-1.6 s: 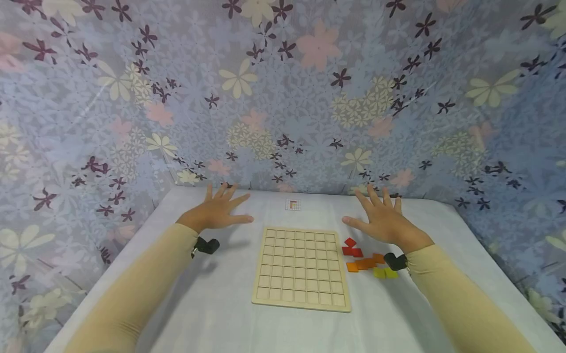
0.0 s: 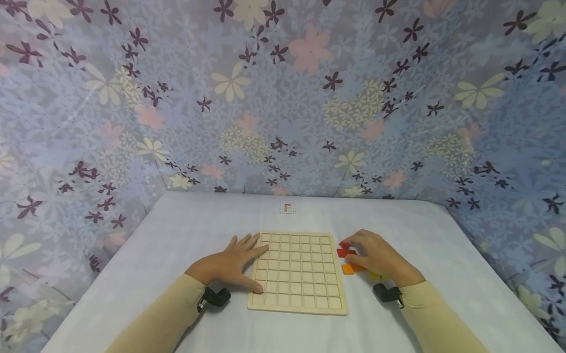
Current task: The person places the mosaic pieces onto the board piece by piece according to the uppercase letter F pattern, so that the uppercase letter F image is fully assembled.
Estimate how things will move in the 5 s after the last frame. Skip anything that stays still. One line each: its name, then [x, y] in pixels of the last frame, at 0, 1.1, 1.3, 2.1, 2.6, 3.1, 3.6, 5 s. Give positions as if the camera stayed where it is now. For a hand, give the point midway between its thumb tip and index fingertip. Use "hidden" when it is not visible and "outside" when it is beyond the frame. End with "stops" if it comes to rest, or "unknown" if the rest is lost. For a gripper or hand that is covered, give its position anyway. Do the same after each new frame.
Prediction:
red square tile: [345, 245] [344, 246] [346, 244] [306, 237] [284, 243] stops
right hand: [350, 250] [352, 245] [352, 244] [313, 236] [292, 242] [291, 243] [348, 232] [355, 251]

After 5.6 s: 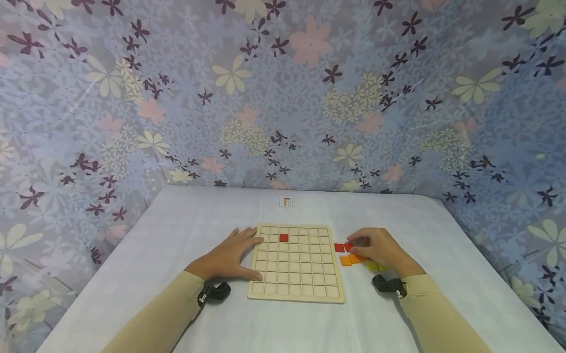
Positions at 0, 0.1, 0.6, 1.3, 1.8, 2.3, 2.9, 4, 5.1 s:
red square tile: [349, 247] [349, 246] [350, 243] [315, 236] [295, 235] stops
right hand: [354, 245] [354, 245] [354, 242] [322, 234] [301, 233] [299, 234] [300, 231] [345, 236] [344, 245]

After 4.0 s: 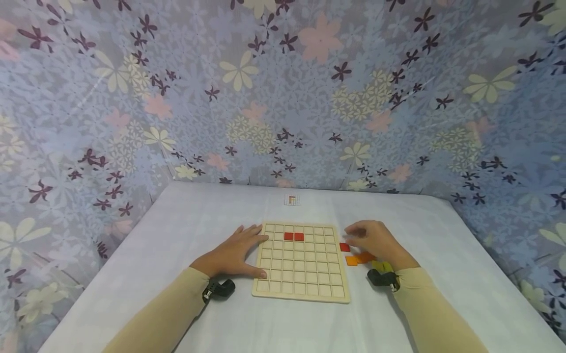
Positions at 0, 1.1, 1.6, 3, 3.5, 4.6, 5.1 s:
red square tile: [345, 247] [345, 247] [345, 246] [317, 236] [309, 238] stops
right hand: [351, 236] [350, 245] [351, 245] [324, 234] [316, 236] [321, 231] [348, 235]

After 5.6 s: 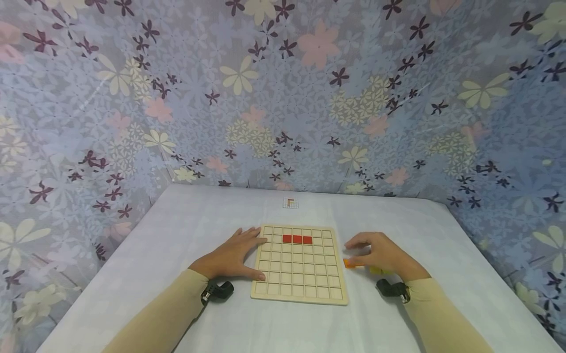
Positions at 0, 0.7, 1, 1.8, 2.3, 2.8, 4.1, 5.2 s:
orange square tile: [349, 263] [349, 263] [349, 262] [336, 252] [307, 244] [290, 244] stops
right hand: [352, 252] [354, 261] [354, 261] [342, 250] [314, 244] [297, 243] [297, 243] [359, 248]

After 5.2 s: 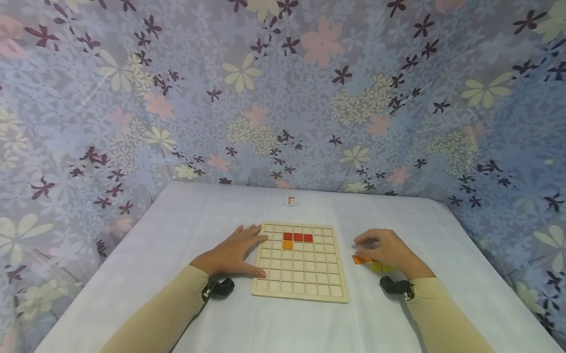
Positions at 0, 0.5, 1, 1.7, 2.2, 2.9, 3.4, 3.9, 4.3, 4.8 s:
orange square tile: [358, 260] [358, 260] [359, 258] [356, 256] [334, 249] [302, 246] [289, 252] stops
right hand: [360, 246] [364, 256] [363, 256] [360, 254] [341, 248] [308, 245] [296, 250] [293, 253] [293, 253] [324, 239]

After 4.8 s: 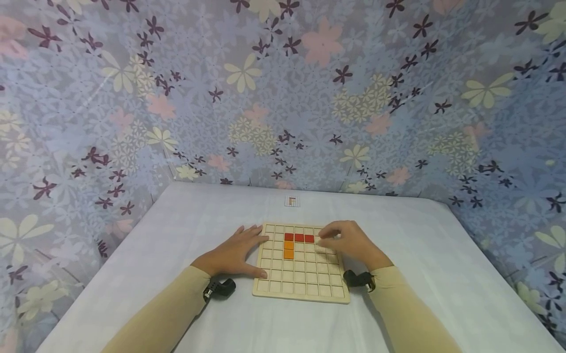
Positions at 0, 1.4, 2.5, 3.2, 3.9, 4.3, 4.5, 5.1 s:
orange square tile: hidden [367, 256] [293, 260] [289, 264] stops
orange square tile: [377, 254] [377, 254] [377, 254] [377, 254] [377, 254] [377, 254] [377, 254] [352, 252]
right hand: [325, 239] [373, 254] [300, 258] [296, 263] [371, 243] [386, 250] [384, 252] [360, 249]

